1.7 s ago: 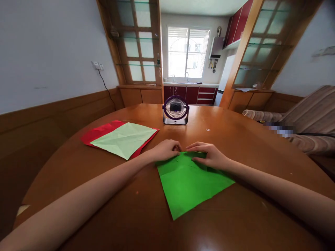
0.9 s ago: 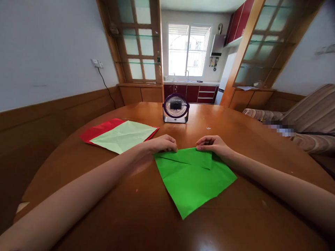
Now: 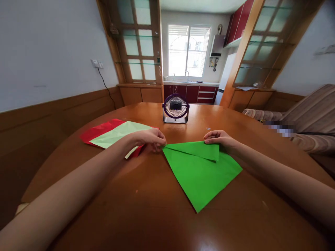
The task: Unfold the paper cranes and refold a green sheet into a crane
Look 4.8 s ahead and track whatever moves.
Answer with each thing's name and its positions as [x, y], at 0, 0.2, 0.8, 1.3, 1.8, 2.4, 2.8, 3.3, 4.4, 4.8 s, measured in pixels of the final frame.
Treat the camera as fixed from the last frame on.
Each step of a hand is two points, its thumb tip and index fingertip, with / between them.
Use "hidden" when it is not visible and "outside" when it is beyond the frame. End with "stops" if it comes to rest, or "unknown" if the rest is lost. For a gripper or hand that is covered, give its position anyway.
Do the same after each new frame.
bright green origami paper sheet: [199, 169] [199, 168] [201, 167] [194, 178] [197, 171] [199, 164] [196, 170] [188, 158] [177, 147] [177, 146]
left hand: [163, 146]/[163, 148] [161, 145]/[162, 147] [171, 140]/[169, 142] [183, 151]/[182, 154] [170, 145]/[169, 149] [158, 141]/[155, 143] [181, 154]/[186, 147] [171, 141]/[169, 147] [171, 155]/[171, 145] [181, 171]/[181, 154]
right hand: [205, 143]/[205, 139] [205, 142]/[206, 138] [206, 143]/[205, 139] [198, 149]/[198, 145] [202, 144]/[203, 139] [205, 142]/[205, 138] [201, 143]/[200, 140] [196, 152]/[190, 148] [196, 174]/[185, 157] [196, 166]/[187, 159]

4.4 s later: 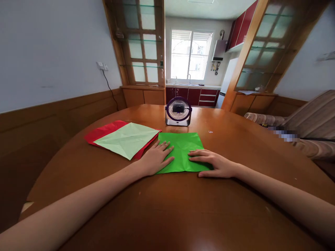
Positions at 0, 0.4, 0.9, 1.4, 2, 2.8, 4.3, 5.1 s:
bright green origami paper sheet: [181, 151] [181, 149] [183, 145] [183, 141] [183, 138] [181, 138] [180, 140] [177, 140]
left hand: [174, 158]/[174, 148] [184, 175]/[184, 157] [179, 162]/[180, 162] [174, 150]/[174, 152] [170, 145]/[168, 145] [165, 146]/[163, 152] [170, 147]/[163, 146] [177, 145]/[170, 138]
right hand: [200, 177]/[188, 160] [199, 169]/[191, 162] [199, 163]/[192, 164] [199, 155]/[196, 156] [204, 148]/[200, 148] [206, 153]/[201, 150] [197, 155]/[195, 157] [191, 151]/[192, 149]

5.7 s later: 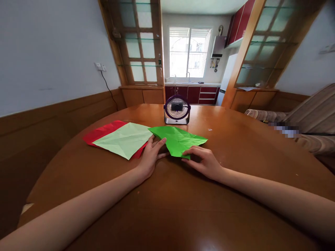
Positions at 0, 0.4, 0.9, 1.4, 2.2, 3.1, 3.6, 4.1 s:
bright green origami paper sheet: [178, 140] [180, 140] [179, 142] [182, 141] [184, 144] [188, 145] [197, 145] [198, 145]
left hand: [167, 139]/[163, 132] [165, 140]/[156, 132] [170, 150]/[174, 143] [182, 162]/[182, 151] [180, 158]/[182, 158] [177, 147]/[176, 145] [181, 163]/[191, 152] [182, 156]/[189, 158]
right hand: [184, 160]/[183, 157] [185, 160]/[185, 157] [188, 157]/[187, 158] [192, 159]/[189, 158] [193, 160]/[189, 158] [191, 167]/[186, 168] [191, 160]/[187, 160] [188, 153]/[185, 146]

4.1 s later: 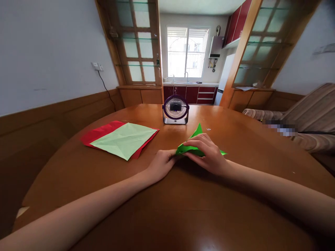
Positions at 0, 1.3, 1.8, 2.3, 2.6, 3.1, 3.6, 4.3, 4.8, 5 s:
bright green origami paper sheet: [197, 144] [180, 145] [167, 134] [168, 148] stops
left hand: [181, 156]/[188, 157] [163, 142]/[173, 140] [172, 158]/[184, 154] [173, 159]/[182, 157] [177, 162]/[183, 157] [179, 160]/[184, 160] [180, 160]/[184, 160] [183, 162]/[183, 164] [179, 159]/[180, 161] [178, 158]/[180, 160]
right hand: [187, 153]/[184, 146] [189, 138]/[183, 124] [198, 158]/[191, 147] [197, 161]/[190, 153] [195, 160]/[188, 156] [193, 162]/[189, 160] [194, 160]/[188, 160] [189, 162]/[187, 165] [198, 157]/[195, 159] [196, 158]/[193, 157]

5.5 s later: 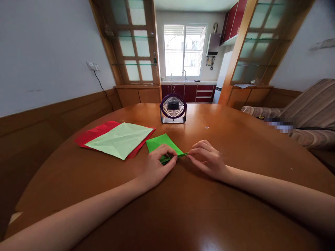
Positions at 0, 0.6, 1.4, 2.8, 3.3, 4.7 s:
bright green origami paper sheet: [163, 146] [165, 145] [168, 144] [170, 144] [166, 147] [172, 146]
right hand: [190, 156]/[189, 157] [189, 156]/[188, 156] [189, 156]/[187, 158] [193, 152]/[189, 151] [194, 148]/[191, 148] [188, 157]/[185, 158]

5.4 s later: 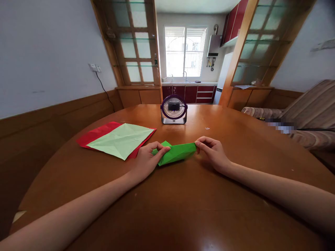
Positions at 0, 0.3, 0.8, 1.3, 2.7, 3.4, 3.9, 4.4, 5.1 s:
bright green origami paper sheet: [173, 152] [173, 149] [175, 145] [175, 146] [173, 149] [173, 149] [172, 146] stops
left hand: [167, 148]/[164, 153] [173, 153]/[169, 159] [170, 153]/[168, 151] [168, 152]/[165, 150] [172, 156]/[167, 160] [170, 155]/[163, 157] [174, 156]/[174, 151] [180, 160]/[184, 160] [166, 153]/[168, 154]
right hand: [196, 143]/[196, 146] [196, 142]/[196, 145] [199, 140]/[198, 143] [198, 141]/[198, 144] [196, 144]/[196, 148] [197, 143]/[196, 146] [193, 148]/[193, 150] [188, 159]/[186, 159] [196, 145]/[197, 148]

